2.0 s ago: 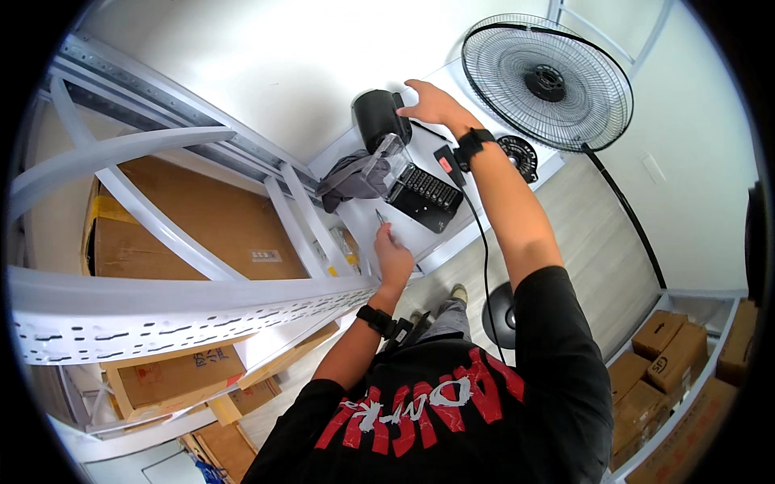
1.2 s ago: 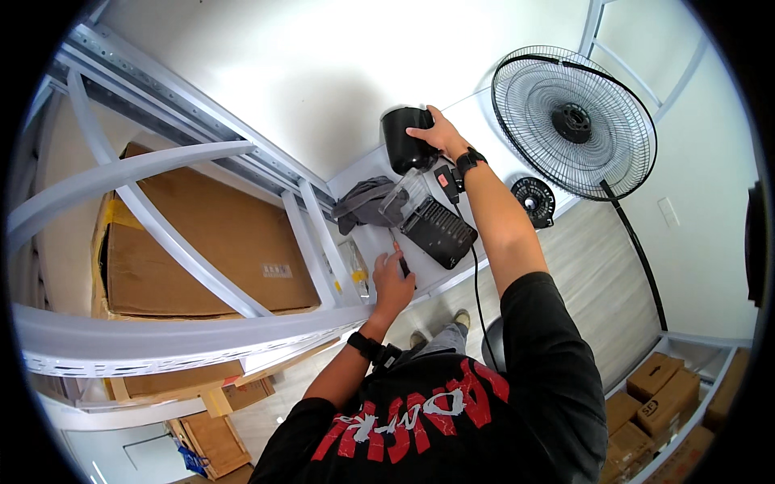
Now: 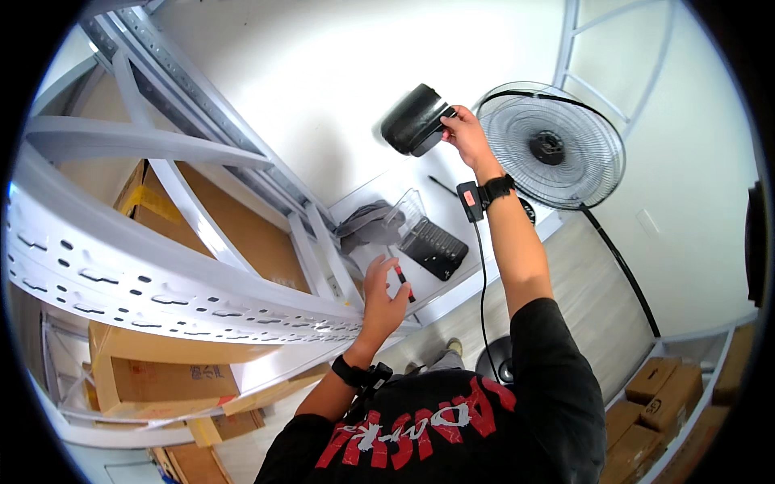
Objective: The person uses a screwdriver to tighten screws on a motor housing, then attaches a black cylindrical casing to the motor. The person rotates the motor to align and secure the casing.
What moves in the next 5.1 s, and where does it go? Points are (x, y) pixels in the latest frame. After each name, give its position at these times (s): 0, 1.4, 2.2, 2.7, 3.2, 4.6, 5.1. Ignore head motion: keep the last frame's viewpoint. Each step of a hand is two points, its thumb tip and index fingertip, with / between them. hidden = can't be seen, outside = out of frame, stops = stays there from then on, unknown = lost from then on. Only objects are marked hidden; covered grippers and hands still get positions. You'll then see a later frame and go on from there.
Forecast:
black cylindrical motor casing: (415, 120) (500, 426) (506, 449) (517, 442) (533, 441) (542, 434) (508, 425)
metal fan motor with shaft: hidden (565, 443) (565, 443) (565, 443) (572, 437) (578, 426) (562, 436)
left hand: (406, 286)/(395, 260) (465, 446)/(499, 393) (484, 473)/(495, 437) (498, 463)/(508, 426) (515, 462)/(524, 426) (527, 448)/(529, 412) (487, 441)/(499, 404)
right hand: (442, 119)/(443, 113) outside (570, 470)/(578, 455) (570, 449)/(581, 427) (566, 439)/(579, 417) (573, 424)/(561, 421) (569, 428)/(559, 426)

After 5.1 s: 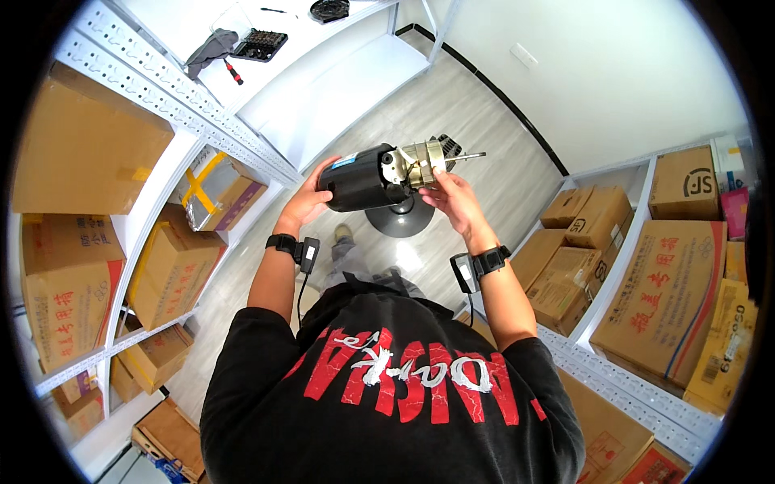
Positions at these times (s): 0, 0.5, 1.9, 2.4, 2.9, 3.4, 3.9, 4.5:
black cylindrical motor casing: (360, 180) (347, 178) (347, 164) (353, 151) (367, 155) (367, 159) (333, 192) (357, 203)
left hand: (333, 193)/(341, 158) (314, 161)/(335, 171) (318, 155)/(327, 147) (333, 149)/(329, 125) (348, 153)/(347, 127) (347, 158)/(341, 123) (294, 184)/(303, 180) (313, 197)/(320, 201)
right hand: (435, 168)/(427, 177) (434, 164)/(428, 178) (419, 163)/(415, 177) (419, 161)/(412, 174) (416, 172)/(414, 185) (487, 194)/(475, 188) (482, 137)/(468, 133) (383, 131)/(343, 136)

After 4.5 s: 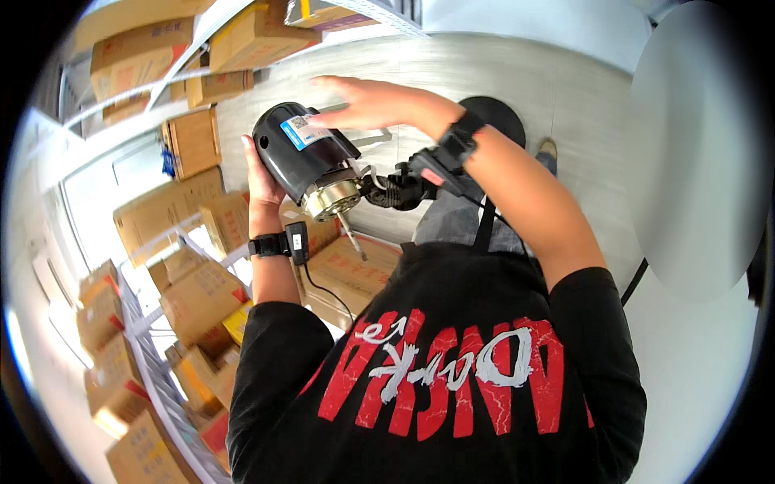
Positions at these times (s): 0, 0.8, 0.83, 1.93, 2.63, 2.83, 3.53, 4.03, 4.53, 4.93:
black cylindrical motor casing: (300, 149) (311, 172) (311, 173) (315, 163) (311, 141) (306, 145) (307, 142) (314, 147) (316, 151) (311, 154)
metal fan motor with shaft: (331, 196) (344, 208) (346, 206) (346, 201) (329, 184) (331, 185) (337, 187) (339, 193) (339, 196) (343, 200)
left hand: (241, 140)/(277, 126) (356, 215)/(302, 195) (360, 211)/(301, 196) (368, 206)/(303, 191) (359, 196)/(312, 188) (356, 191)/(308, 189) (355, 190)/(320, 185) (352, 195)/(320, 184) (349, 201)/(322, 194) (358, 203)/(325, 194)
right hand: (311, 125)/(318, 84) (293, 178)/(284, 132) (293, 180)/(282, 134) (296, 161)/(291, 121) (276, 132)/(300, 129) (270, 140)/(291, 120) (280, 133)/(293, 97) (293, 137)/(302, 104) (295, 141)/(312, 100) (300, 152)/(291, 109)

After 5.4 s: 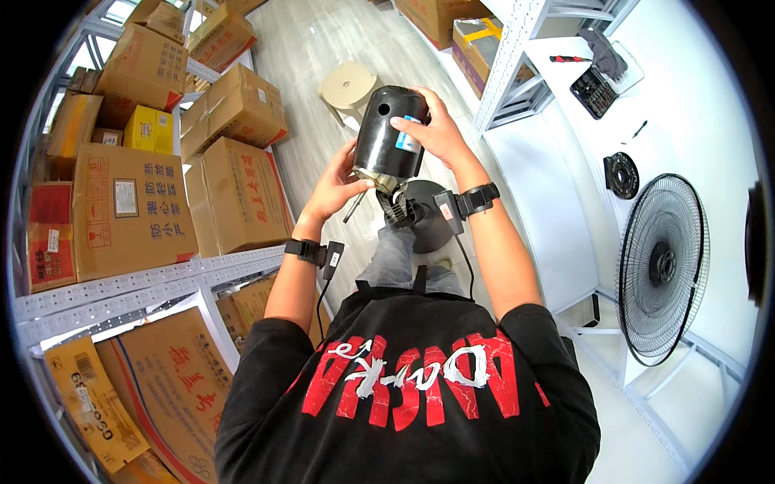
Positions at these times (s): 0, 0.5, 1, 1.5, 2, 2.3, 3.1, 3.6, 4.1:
black cylindrical motor casing: (391, 133) (395, 138) (394, 141) (393, 140) (404, 121) (405, 118) (413, 126) (399, 130) (394, 136)
metal fan motor with shaft: (379, 180) (379, 183) (378, 185) (379, 186) (381, 163) stops
left hand: (374, 185)/(360, 137) (375, 186)/(362, 140) (376, 191)/(361, 144) (377, 190)/(362, 144) (374, 181)/(360, 146) (379, 181)/(359, 161) (388, 208)/(355, 177) stops
right hand: (393, 123)/(410, 91) (405, 131)/(422, 96) (404, 137)/(420, 100) (403, 132)/(418, 99) (425, 103)/(429, 99) (430, 98)/(431, 96) (440, 105)/(427, 116) (426, 110)/(413, 118) (422, 120)/(405, 133)

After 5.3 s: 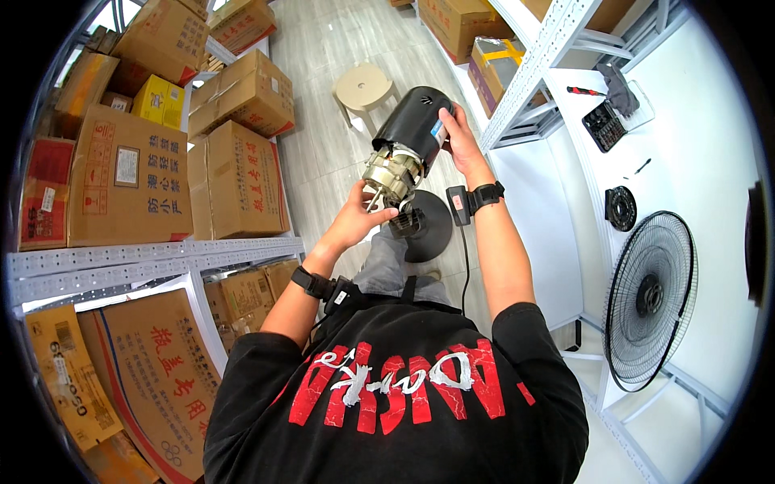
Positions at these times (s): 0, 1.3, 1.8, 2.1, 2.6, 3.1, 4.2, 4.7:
black cylindrical motor casing: (414, 127) (405, 142) (399, 147) (405, 152) (411, 139) (406, 140) (505, 184) (436, 295)
metal fan motor with shaft: (392, 174) (385, 186) (386, 197) (386, 195) (389, 178) (387, 181) (395, 157) (407, 173)
left hand: (396, 214)/(365, 180) (393, 211)/(369, 170) (392, 207)/(368, 169) (389, 207)/(361, 168) (395, 206)/(368, 165) (396, 203)/(354, 170) (360, 121)/(367, 108) (400, 133)/(417, 143)
right hand: (441, 110)/(441, 103) (426, 128)/(435, 115) (410, 139)/(426, 109) (418, 145)/(435, 114) (437, 114)/(438, 117) (431, 113)/(434, 114) (553, 178)/(533, 162) (449, 300)/(487, 287)

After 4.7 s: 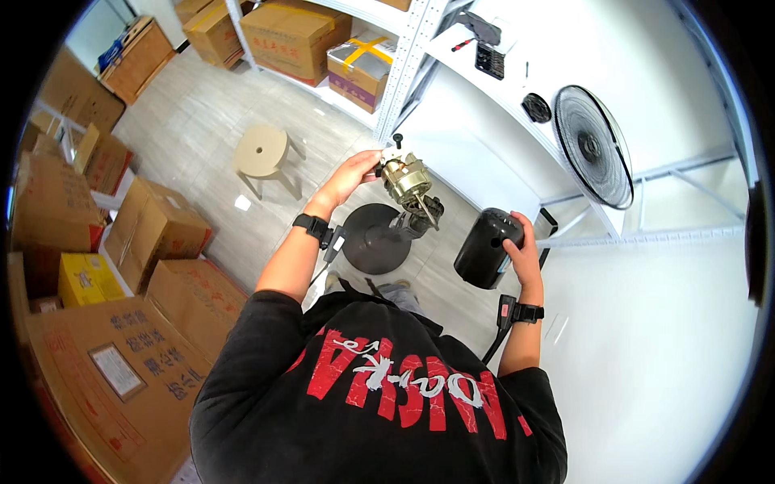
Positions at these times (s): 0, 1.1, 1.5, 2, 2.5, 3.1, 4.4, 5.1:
black cylindrical motor casing: (488, 247) (462, 287) (421, 305) (369, 286) (394, 293) (430, 294) (377, 282) (290, 237)
metal fan motor with shaft: (406, 178) (411, 188) (413, 183) (413, 187) (415, 187) (429, 193) (419, 190) (383, 205)
left hand: (376, 150)/(387, 153) (379, 183)/(393, 162) (378, 181)/(426, 158) (387, 189)/(419, 165) (390, 185)/(420, 164) (404, 191)/(434, 167) (437, 152)/(422, 176) (399, 182)/(373, 214)
right hand: (503, 240)/(513, 214) (485, 287)/(504, 275) (442, 315)/(470, 313) (382, 303)/(412, 313) (395, 342)/(407, 313) (424, 338)/(435, 320) (358, 317)/(380, 317) (244, 228)/(262, 256)

